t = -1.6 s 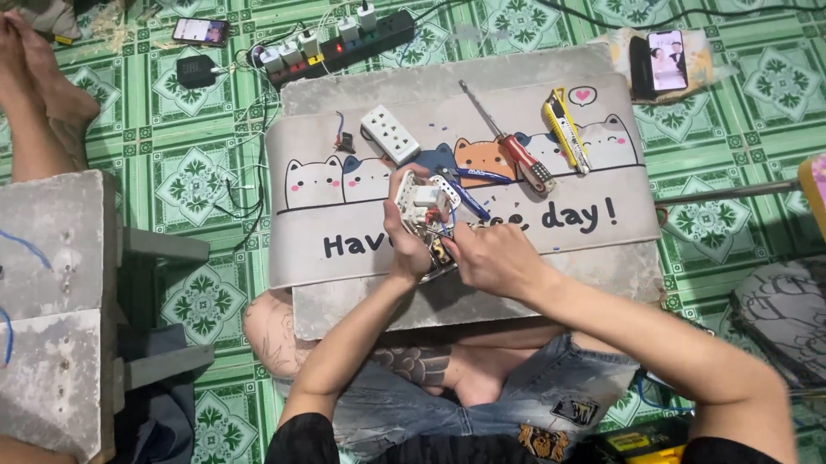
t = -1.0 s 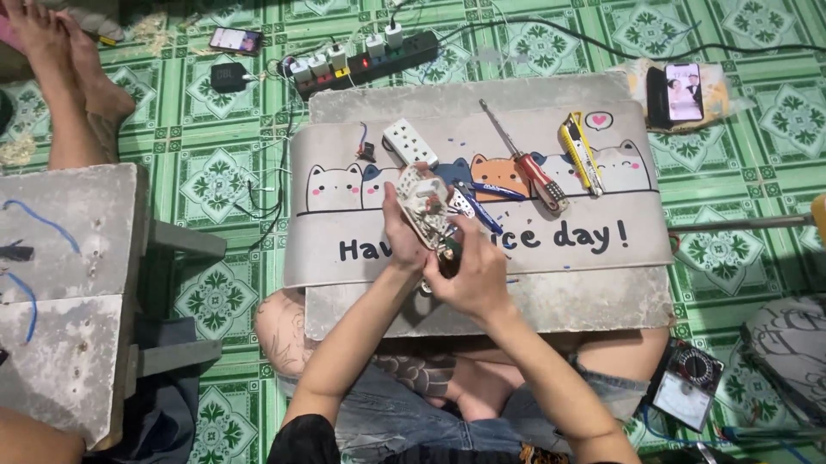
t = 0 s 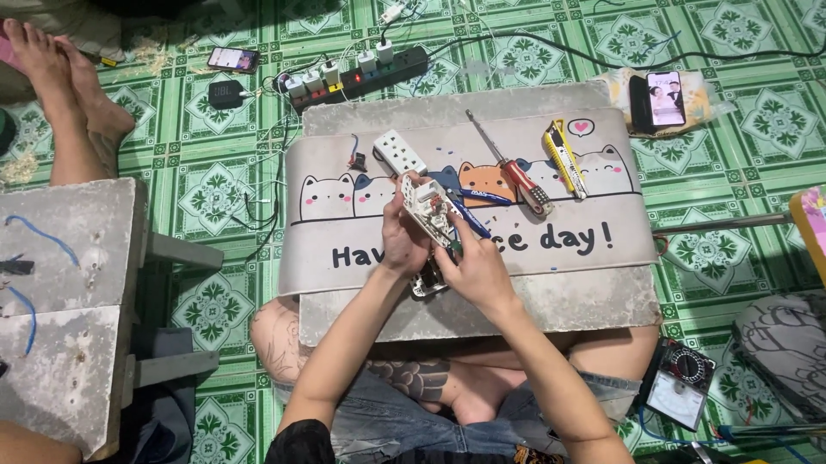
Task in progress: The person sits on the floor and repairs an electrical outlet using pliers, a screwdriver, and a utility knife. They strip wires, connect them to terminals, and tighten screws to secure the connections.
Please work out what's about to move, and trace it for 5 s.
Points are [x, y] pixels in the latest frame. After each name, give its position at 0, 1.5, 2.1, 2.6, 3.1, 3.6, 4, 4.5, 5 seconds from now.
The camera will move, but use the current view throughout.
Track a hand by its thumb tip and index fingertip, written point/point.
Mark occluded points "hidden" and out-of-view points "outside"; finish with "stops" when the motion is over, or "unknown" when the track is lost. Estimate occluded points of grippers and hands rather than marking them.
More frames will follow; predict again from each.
white outlet faceplate with sockets: [430, 210] [425, 196] [430, 215] [435, 213] [439, 223] [443, 224] [445, 224] [442, 212] [424, 224]
small green screwdriver: [452, 254] [470, 249] [497, 242] [481, 253] [493, 251] [489, 242] [486, 235] [482, 227] [488, 241]
left hand: [396, 190]/[416, 179] [430, 204]/[429, 177] [393, 187]/[430, 177] [401, 192]/[439, 178] [400, 191]/[455, 192] [419, 201]/[468, 197] [429, 212]/[473, 212] [429, 210]/[456, 182] [423, 228]/[454, 203]
right hand: [439, 254]/[444, 218] [450, 241]/[461, 228] [473, 238]/[469, 232] [453, 247]/[450, 244] [463, 241]/[457, 237] [468, 239]/[449, 237] [474, 240]/[453, 233] [475, 224]/[460, 215] [462, 245]/[458, 233]

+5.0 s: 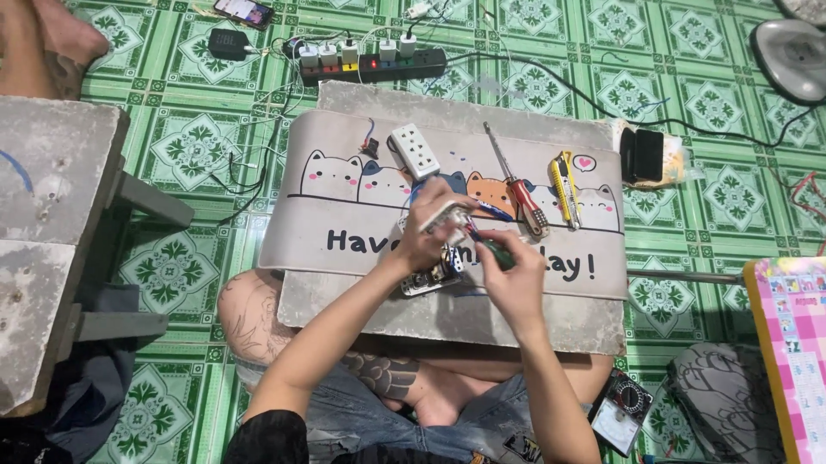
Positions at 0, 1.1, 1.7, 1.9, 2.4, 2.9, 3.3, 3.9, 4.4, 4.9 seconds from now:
white outlet faceplate with sockets: [445, 219] [421, 200] [424, 201] [426, 202] [422, 196] [420, 194] [418, 188] [420, 195] [424, 204] [427, 209]
small green screwdriver: [493, 247] [469, 247] [468, 248] [466, 246] [502, 254] [516, 253] [576, 265] [576, 274] stops
yellow utility knife: [564, 189] [564, 189] [564, 189] [564, 189] [564, 189] [564, 189] [564, 189] [572, 193] [592, 218] [491, 258]
left hand: [449, 223]/[476, 204] [384, 174]/[426, 177] [382, 174]/[427, 170] [388, 177]/[432, 175] [369, 173]/[428, 167] [365, 173]/[421, 160] [367, 165]/[422, 153] [375, 171]/[424, 158] [377, 173]/[423, 166] [384, 180]/[422, 169]
right hand: [476, 246]/[476, 235] [459, 239]/[448, 237] [462, 238]/[456, 234] [460, 240]/[456, 234] [492, 251]/[482, 242] [508, 250]/[503, 234] [575, 267]/[577, 248] [577, 173]/[569, 173] [594, 243]/[589, 220] [497, 279]/[486, 266]

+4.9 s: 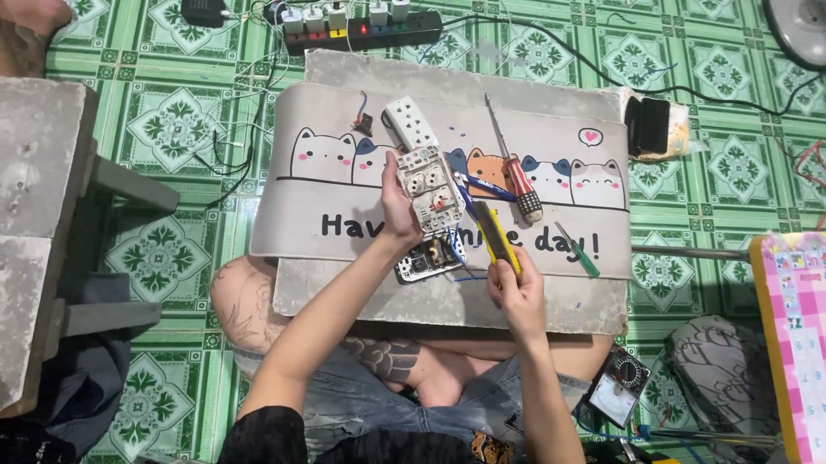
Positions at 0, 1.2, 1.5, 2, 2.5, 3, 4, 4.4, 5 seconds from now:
white outlet faceplate with sockets: [429, 188] [443, 199] [446, 201] [447, 201] [449, 205] [445, 204] stops
yellow utility knife: [497, 240] [488, 250] [485, 251] [481, 251] [485, 253] [492, 250] [483, 255] stops
left hand: [383, 157]/[423, 145] [406, 168]/[454, 172] [413, 177]/[459, 178] [417, 179]/[456, 201] [419, 184]/[455, 208] [416, 174]/[446, 200] [399, 164]/[438, 195] [400, 166]/[437, 198] [404, 169]/[442, 197]
right hand: [502, 261]/[491, 248] [485, 262]/[488, 232] [481, 265]/[485, 234] [478, 268]/[481, 235] [481, 271]/[476, 241] [497, 264]/[484, 238] [479, 269]/[480, 239] stops

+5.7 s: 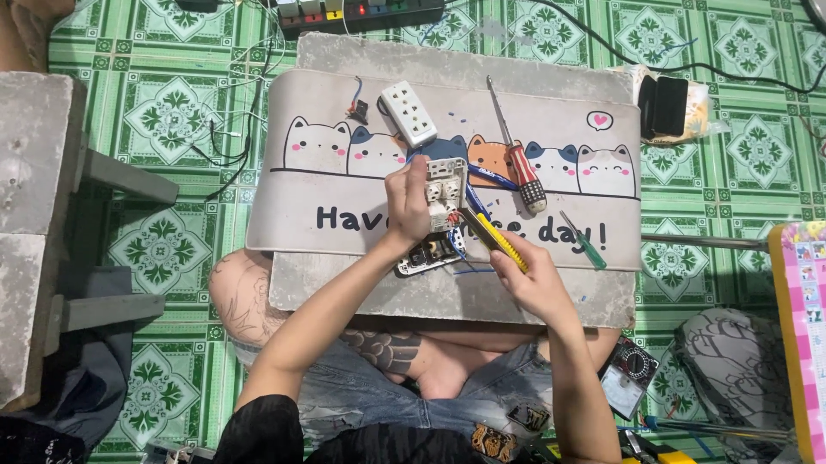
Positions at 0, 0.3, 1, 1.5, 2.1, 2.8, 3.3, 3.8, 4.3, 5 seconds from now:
white outlet faceplate with sockets: [444, 193] [444, 192] [444, 185] [444, 183] [438, 179] [443, 199] [428, 201] stops
yellow utility knife: [496, 238] [495, 237] [492, 226] [487, 220] [480, 214] [510, 258] [467, 261] [471, 259] [472, 266] [467, 267]
left hand: [412, 156]/[439, 197] [415, 154]/[434, 199] [413, 149]/[439, 196] [420, 133]/[424, 189] [410, 136]/[439, 171] [426, 185]/[457, 175] [388, 184]/[448, 174] [395, 193]/[454, 173] [394, 195]/[450, 179] [389, 204]/[443, 179]
right hand: [494, 257]/[481, 240] [493, 256]/[481, 238] [494, 241]/[480, 231] [493, 232]/[478, 235] [486, 232]/[472, 216] [504, 269]/[502, 242] [464, 275]/[458, 236] [466, 275]/[469, 244] [469, 280]/[475, 245] [467, 276]/[473, 249]

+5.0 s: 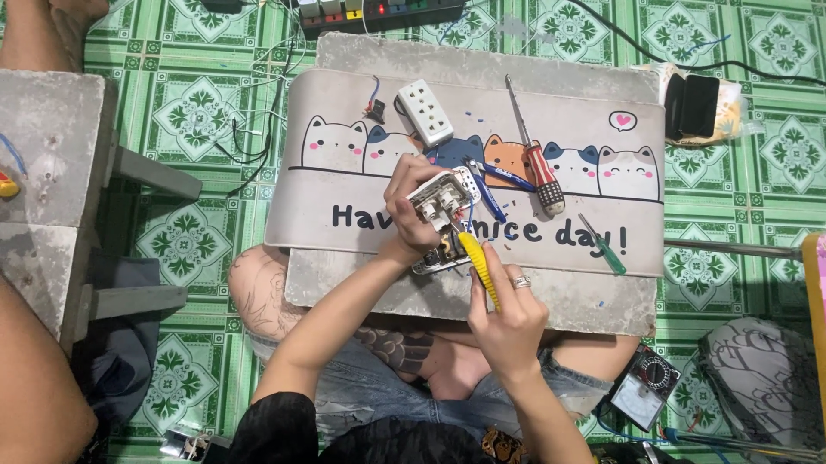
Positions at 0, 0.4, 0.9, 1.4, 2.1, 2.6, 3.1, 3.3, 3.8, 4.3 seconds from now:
white outlet faceplate with sockets: [440, 200] [435, 174] [446, 165] [461, 165] [479, 173] [484, 171] [484, 174] [485, 178] stops
yellow utility knife: [478, 263] [510, 261] [517, 250] [556, 241] [620, 148] [594, 156] stops
left hand: [398, 199]/[454, 174] [387, 151]/[427, 134] [430, 153]/[435, 146] [457, 200]/[433, 110] [467, 214]/[466, 121] [472, 208]/[490, 135] [496, 216]/[494, 140] [491, 220]/[497, 153] [493, 213]/[499, 173] [488, 201]/[498, 178]
right hand: [478, 272]/[484, 245] [500, 267]/[505, 245] [527, 263]/[514, 251] [548, 254]/[558, 226] [601, 172]/[633, 130] [582, 169]/[592, 150] stops

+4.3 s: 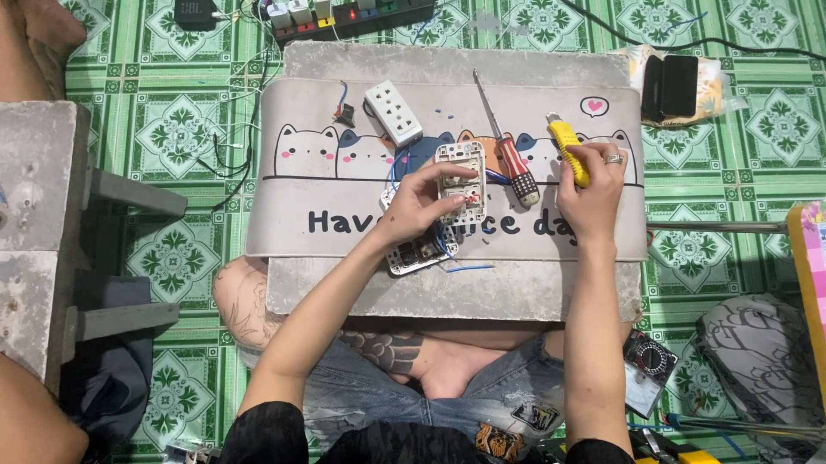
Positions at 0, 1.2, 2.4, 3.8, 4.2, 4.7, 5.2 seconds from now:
left hand: [465, 202]/[473, 179] [460, 198]/[452, 191] [478, 228]/[473, 186] [474, 216]/[471, 197] [473, 214]/[453, 171] [472, 214]/[444, 148] [465, 209]/[436, 148]
right hand: [563, 161]/[567, 149] [563, 162]/[569, 150] [530, 181]/[530, 162] [477, 232]/[486, 196] [549, 182]/[548, 160] [547, 173]/[531, 156] [574, 166]/[573, 146]

